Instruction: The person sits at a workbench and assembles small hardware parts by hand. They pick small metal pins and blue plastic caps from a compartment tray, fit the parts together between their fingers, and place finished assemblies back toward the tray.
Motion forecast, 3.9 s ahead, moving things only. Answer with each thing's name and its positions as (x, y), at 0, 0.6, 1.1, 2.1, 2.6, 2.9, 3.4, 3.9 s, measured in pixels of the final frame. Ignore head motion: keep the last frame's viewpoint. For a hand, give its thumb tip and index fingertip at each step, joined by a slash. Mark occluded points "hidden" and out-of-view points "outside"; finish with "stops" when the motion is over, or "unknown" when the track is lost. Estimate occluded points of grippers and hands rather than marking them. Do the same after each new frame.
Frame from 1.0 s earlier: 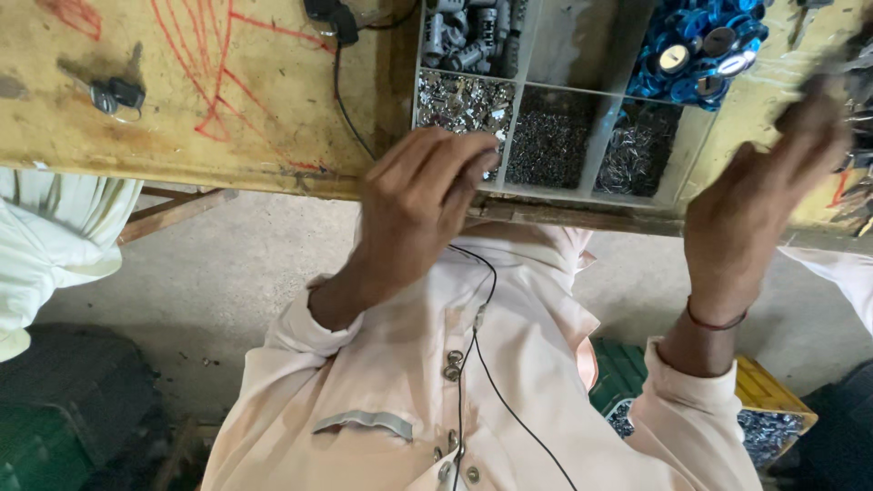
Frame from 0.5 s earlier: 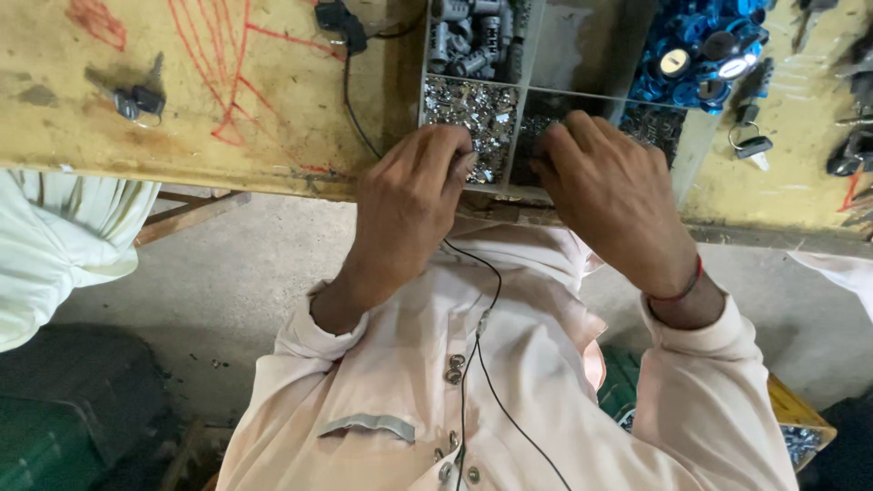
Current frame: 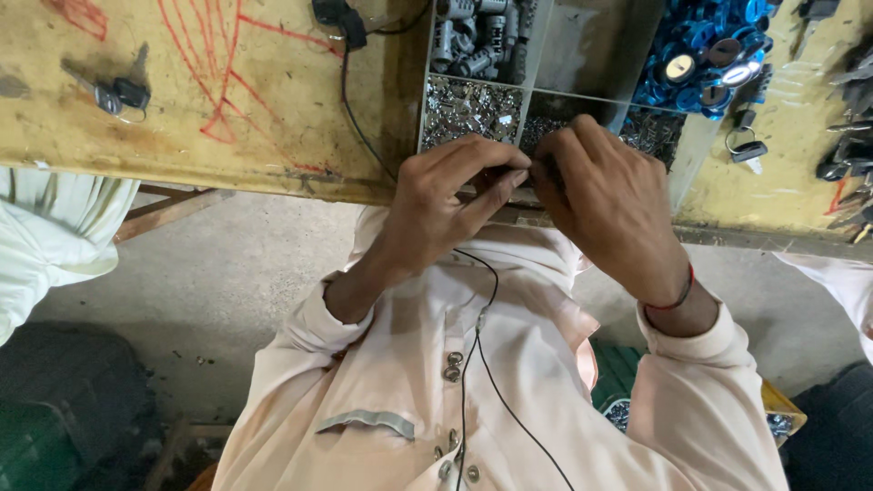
small shiny metal plate: (525, 169) (549, 213) (549, 236) (554, 225) (567, 200) (570, 201) (577, 198) (567, 222)
tiny dark metal pin: hidden (552, 213) (550, 240) (558, 225) hidden hidden hidden hidden
tiny wire spring: hidden hidden hidden hidden hidden hidden (617, 232) (572, 224)
left hand: (520, 177)/(518, 158) (533, 210)/(545, 195) (536, 233)/(549, 217) (539, 234)/(545, 215) (558, 203)/(562, 191) (560, 206)/(559, 193) (567, 204)/(568, 189) (552, 223)/(559, 209)
right hand: (533, 171)/(552, 159) (561, 225)/(563, 212) (556, 251)/(557, 235) (564, 225)/(588, 191) (639, 173)/(654, 177) (630, 177)/(649, 177) (616, 233)/(628, 219) (563, 229)/(575, 219)

